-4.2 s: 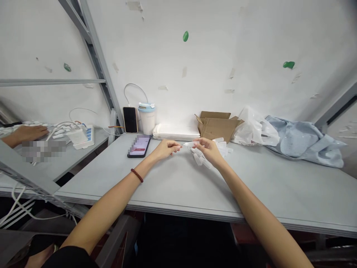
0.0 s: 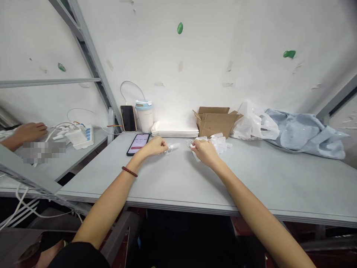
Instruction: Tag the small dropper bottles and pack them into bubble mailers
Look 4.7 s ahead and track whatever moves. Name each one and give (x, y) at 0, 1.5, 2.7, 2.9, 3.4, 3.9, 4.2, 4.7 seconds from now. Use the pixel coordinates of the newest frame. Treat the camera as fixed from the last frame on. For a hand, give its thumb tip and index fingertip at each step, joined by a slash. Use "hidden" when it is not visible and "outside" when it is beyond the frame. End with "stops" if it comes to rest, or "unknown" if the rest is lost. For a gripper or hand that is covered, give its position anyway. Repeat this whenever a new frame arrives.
small translucent dropper bottle: hidden (189, 143) (183, 149) stops
left hand: (167, 150)/(165, 153) (180, 145)/(181, 141) (178, 140)/(176, 144) stops
right hand: (193, 149)/(193, 147) (188, 142)/(188, 148) (182, 146)/(181, 148) stops

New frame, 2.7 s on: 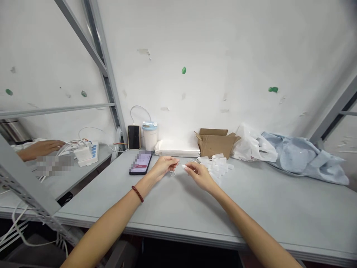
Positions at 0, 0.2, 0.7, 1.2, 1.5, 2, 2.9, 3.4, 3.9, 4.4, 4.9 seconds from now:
small translucent dropper bottle: (186, 167) (187, 164) (186, 164) (185, 166) (186, 165) (186, 165) (185, 166) (186, 166) (187, 164) (186, 161) (176, 165)
left hand: (181, 159)/(179, 162) (182, 159)/(181, 162) (183, 159)/(182, 162) (183, 160)/(181, 164) (183, 160)/(181, 163) (182, 159)/(180, 162) (183, 160)/(181, 164) (185, 162)/(183, 165) (187, 162)/(186, 162) (179, 165)/(177, 168) (173, 171)/(171, 174)
right hand: (185, 165)/(183, 167) (187, 163)/(185, 166) (187, 163)/(185, 167) (185, 164)/(184, 169) (186, 163)/(185, 169) (186, 162)/(185, 168) (185, 163)/(184, 169) (186, 164)/(185, 167) (187, 163)/(185, 165) (191, 162)/(192, 159) (192, 174)/(194, 166)

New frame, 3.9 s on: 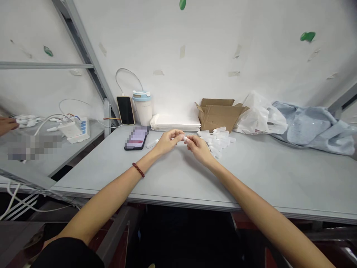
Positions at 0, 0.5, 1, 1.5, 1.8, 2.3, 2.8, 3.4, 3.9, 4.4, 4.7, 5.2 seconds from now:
small translucent dropper bottle: (186, 138) (185, 136) (174, 140) (175, 139) (175, 139) hidden hidden hidden hidden hidden hidden hidden
small translucent dropper bottle: hidden hidden hidden hidden (193, 140) (188, 133) (186, 134) (185, 134) (185, 134) (185, 135) (186, 139) (185, 142)
left hand: (185, 136)/(185, 137) (177, 140)/(174, 143) (171, 146)/(168, 150) (167, 141)/(164, 145) (172, 138)/(170, 143) (177, 132)/(177, 138) (178, 132)/(177, 137) (179, 132)/(177, 137) (178, 131)/(177, 136) (179, 133)/(177, 138) (181, 138)/(177, 143) (182, 139)/(179, 144)
right hand: (186, 137)/(184, 141) (190, 136)/(191, 133) (191, 149)/(194, 142) (189, 147)/(192, 144) (191, 143)/(190, 141) (193, 137)/(189, 138) (191, 139)/(188, 140) (190, 139)/(189, 140) (189, 139)/(189, 140) (188, 141)/(189, 142) (190, 145)/(190, 146) (190, 146)/(188, 148)

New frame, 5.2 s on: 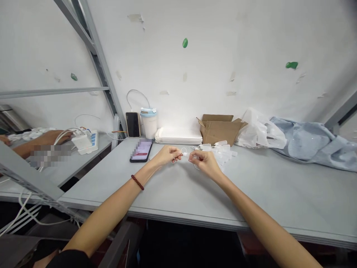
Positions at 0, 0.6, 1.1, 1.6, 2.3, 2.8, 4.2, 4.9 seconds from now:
small translucent dropper bottle: (188, 155) (187, 150) (188, 154) (174, 148) hidden hidden hidden hidden
small translucent dropper bottle: hidden hidden hidden (207, 170) (201, 166) (191, 153) (194, 150) (194, 150)
left hand: (185, 152)/(182, 156) (182, 147)/(181, 152) (184, 154)/(182, 157) (169, 147)/(168, 153) (175, 150)/(171, 156) (182, 156)/(183, 154) (187, 154)/(185, 156) (186, 154)/(184, 157)
right hand: (192, 159)/(191, 161) (190, 156)/(189, 157) (192, 158)/(191, 158) (200, 161)/(203, 157) (197, 166)/(198, 161) (196, 153)/(194, 155) (198, 146)/(200, 155) (197, 146)/(200, 156)

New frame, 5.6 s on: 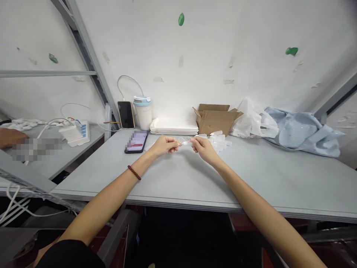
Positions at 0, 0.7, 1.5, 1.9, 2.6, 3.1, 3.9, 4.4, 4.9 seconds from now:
small translucent dropper bottle: (188, 143) (188, 139) (173, 139) hidden hidden hidden hidden hidden hidden
small translucent dropper bottle: hidden hidden hidden hidden (193, 139) (188, 138) (185, 139) stops
left hand: (181, 145)/(180, 148) (179, 136)/(180, 142) (170, 138)/(169, 143) (169, 146)/(169, 149) (169, 141)/(170, 145) (174, 139)/(175, 143) (176, 138)/(177, 143) stops
right hand: (191, 139)/(195, 149) (191, 135)/(195, 146) (195, 143)/(191, 140) (193, 147)/(191, 146) (193, 142)/(190, 141) (191, 139)/(190, 139) stops

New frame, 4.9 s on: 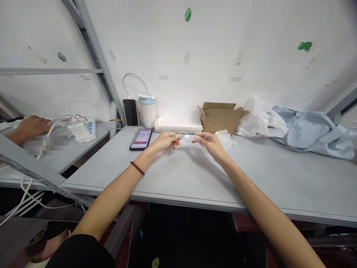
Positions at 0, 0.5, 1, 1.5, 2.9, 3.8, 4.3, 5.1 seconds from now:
small translucent dropper bottle: (190, 138) (190, 138) (190, 140) (189, 140) (188, 140) (177, 139) (177, 139) hidden
left hand: (180, 135)/(181, 141) (182, 137)/(181, 142) (183, 138)/(181, 145) (181, 138)/(180, 143) (182, 138)/(182, 142) (169, 139)/(169, 144) (173, 142)/(166, 149) (181, 139)/(180, 140)
right hand: (196, 136)/(194, 137) (195, 137)/(193, 139) (195, 138)/(192, 142) (194, 140)/(191, 145) (194, 139)/(191, 140) (203, 143)/(203, 134) (203, 142)/(201, 139) (201, 133)/(198, 133)

